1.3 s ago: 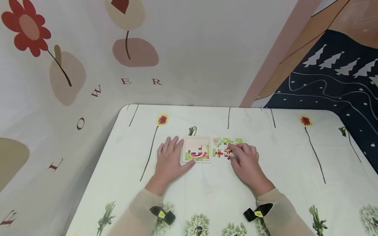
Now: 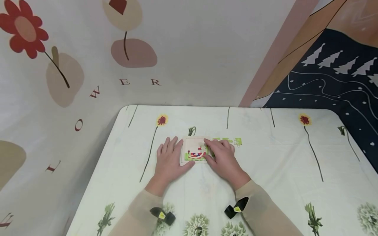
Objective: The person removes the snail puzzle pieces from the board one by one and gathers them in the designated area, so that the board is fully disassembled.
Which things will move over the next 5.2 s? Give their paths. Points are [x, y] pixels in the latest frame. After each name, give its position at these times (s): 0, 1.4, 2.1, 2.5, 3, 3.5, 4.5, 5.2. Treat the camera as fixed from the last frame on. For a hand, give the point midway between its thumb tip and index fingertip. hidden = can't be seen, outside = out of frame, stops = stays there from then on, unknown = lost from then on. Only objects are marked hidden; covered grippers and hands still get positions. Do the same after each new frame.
red, white and green edge puzzle piece: [204, 149] [205, 149] [205, 148] [204, 148] [206, 148] [220, 149] [239, 152] [238, 151]
right hand: [199, 148] [198, 148] [199, 148] [199, 152] [201, 152] [216, 152] [237, 154] [237, 150]

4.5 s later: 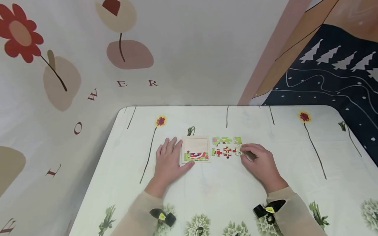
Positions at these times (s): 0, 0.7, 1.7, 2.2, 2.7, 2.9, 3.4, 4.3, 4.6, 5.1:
right hand: [237, 153] [237, 149] [192, 154] [180, 157] [183, 157] [183, 156] [182, 156] [180, 156] [181, 155] [184, 152]

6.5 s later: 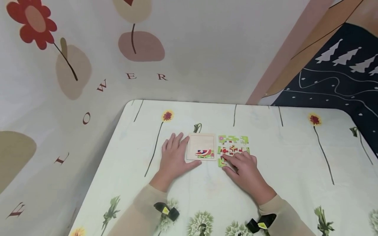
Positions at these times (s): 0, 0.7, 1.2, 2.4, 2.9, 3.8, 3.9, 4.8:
purple and red striped puzzle piece: [201, 153] [201, 153] [201, 153] [202, 154] [204, 152] [233, 160] [233, 161] hidden
right hand: [218, 164] [217, 163] [201, 156] [197, 156] [201, 154] [230, 163] [230, 164] [205, 155]

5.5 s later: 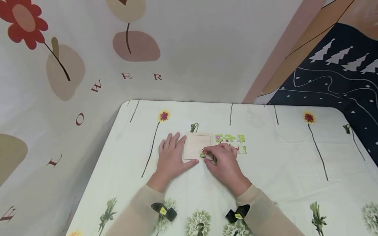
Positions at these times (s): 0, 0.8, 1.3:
green corner puzzle piece with red patch: [204, 153] [236, 157] [243, 160]
right hand: [199, 155] [230, 159] [239, 162]

